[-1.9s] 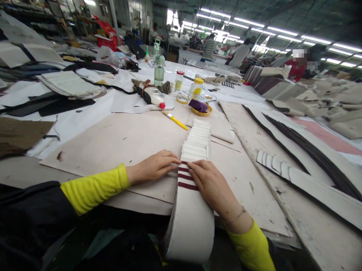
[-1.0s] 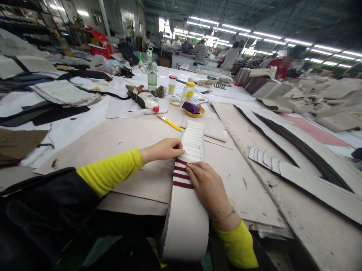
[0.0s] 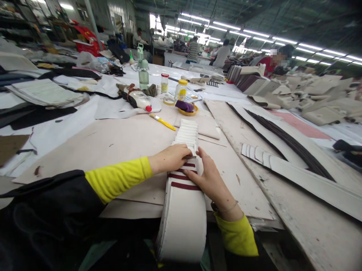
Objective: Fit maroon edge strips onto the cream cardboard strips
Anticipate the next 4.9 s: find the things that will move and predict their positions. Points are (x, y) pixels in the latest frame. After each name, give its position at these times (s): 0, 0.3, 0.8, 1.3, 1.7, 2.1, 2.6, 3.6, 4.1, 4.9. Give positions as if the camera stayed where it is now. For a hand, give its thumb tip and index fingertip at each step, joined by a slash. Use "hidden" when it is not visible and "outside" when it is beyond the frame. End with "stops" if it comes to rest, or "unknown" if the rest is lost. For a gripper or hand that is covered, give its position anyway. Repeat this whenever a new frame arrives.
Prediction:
left hand: (188, 159)/(191, 159) (189, 160)/(191, 162) (184, 164)/(186, 163) (177, 165)/(179, 159) (171, 166)/(174, 162) (167, 153)/(169, 154) (174, 148)/(173, 149) (187, 157)/(189, 155) (186, 159)/(187, 158) (177, 159)/(176, 155)
right hand: (186, 170)/(197, 148) (187, 169)/(195, 148) (185, 169)/(189, 154) (176, 166)/(176, 158) (177, 167)/(176, 163) (177, 166)/(176, 162) (179, 165)/(178, 163) (186, 161)/(189, 153) (185, 162)/(189, 158) (178, 159)/(177, 155)

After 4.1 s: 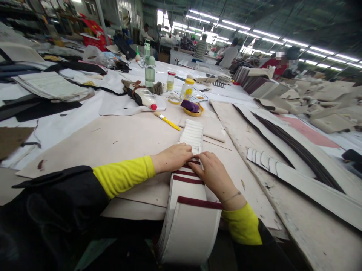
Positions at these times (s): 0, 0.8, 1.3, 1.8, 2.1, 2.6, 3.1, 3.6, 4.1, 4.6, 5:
stack of cream strips with folded maroon ends: (192, 212) (192, 213) (192, 212) (192, 212) (192, 212) (192, 212) (192, 212) (192, 214) (192, 213) (191, 203) (192, 202)
left hand: (191, 161)/(191, 160) (182, 160)/(181, 156) (170, 161)/(176, 158) (182, 145)/(176, 146) (187, 140)/(183, 144) (186, 153)/(194, 149) (190, 152)/(193, 152) (185, 156)/(186, 152) (183, 156)/(181, 150) (177, 156)/(178, 154) (176, 171)/(180, 153)
right hand: (189, 164)/(193, 160) (182, 161)/(181, 157) (183, 160)/(179, 157) (183, 160)/(181, 159) (186, 159)/(182, 159) (194, 157)/(199, 145) (194, 157)/(194, 152) (193, 156)/(193, 157) (184, 156)/(183, 152) (184, 156)/(185, 156) (188, 153)/(188, 158)

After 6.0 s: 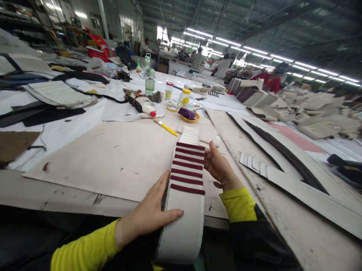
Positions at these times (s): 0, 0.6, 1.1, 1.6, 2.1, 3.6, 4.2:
left hand: (179, 211)/(170, 171) (180, 212)/(172, 173) (180, 214)/(171, 170) (197, 148)/(197, 148) (197, 151)/(194, 152) (197, 150)/(198, 149) (193, 146)/(195, 147)
right hand: (210, 142)/(194, 152) (212, 147)/(198, 148) (196, 159)/(192, 151) (193, 158)/(191, 154) (192, 159)/(190, 155) stops

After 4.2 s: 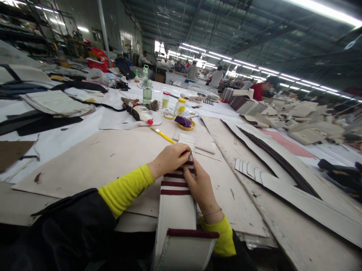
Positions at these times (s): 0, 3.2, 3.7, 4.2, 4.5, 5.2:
stack of cream strips with folded maroon ends: (178, 212) (79, 133) stops
stack of plain cream cardboard strips: (187, 140) (173, 204) (178, 198) (179, 203) (177, 209) (174, 203)
left hand: (189, 154)/(191, 155) (83, 107)/(85, 97) (176, 187)/(173, 168) (175, 206)/(172, 181) (167, 232)/(171, 199) outside/(178, 262)
right hand: (187, 168)/(186, 155) (173, 185)/(168, 183) (185, 184)/(195, 171) (183, 199)/(192, 181) (180, 219)/(190, 195) (181, 217)/(175, 202)

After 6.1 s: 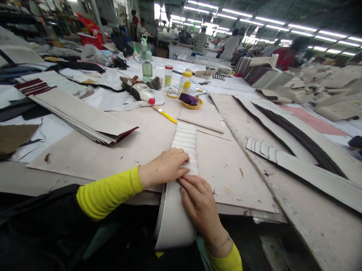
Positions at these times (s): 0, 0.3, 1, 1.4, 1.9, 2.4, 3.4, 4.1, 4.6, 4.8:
left hand: (187, 170)/(187, 165) (189, 171)/(190, 165) (191, 175)/(193, 175) (191, 174)/(193, 170) (180, 173)/(180, 165) (176, 174)/(176, 168) (182, 154)/(174, 155) (179, 156)/(172, 156) (174, 158)/(173, 159) (186, 157)/(184, 156)
right hand: (184, 192)/(177, 179) (185, 191)/(178, 179) (189, 192)/(182, 183) (194, 180)/(197, 164) (184, 172)/(180, 164) (179, 175)/(177, 171) (181, 181)/(180, 168) stops

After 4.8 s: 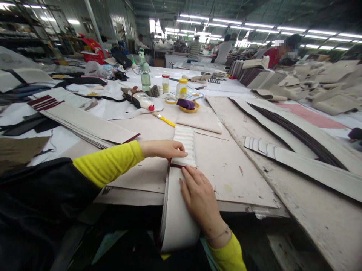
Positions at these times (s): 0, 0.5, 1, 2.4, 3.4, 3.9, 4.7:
left hand: (185, 157)/(184, 157) (179, 166)/(188, 164) (187, 169)/(191, 168) (173, 173)/(173, 170) (175, 155)/(169, 157) (183, 161)/(190, 153) (188, 164)/(189, 164)
right hand: (183, 181)/(181, 168) (185, 183)/(180, 174) (188, 181)/(183, 175) (177, 171)/(173, 168) (178, 177)/(174, 166) (184, 173)/(180, 167) (190, 169)/(199, 152)

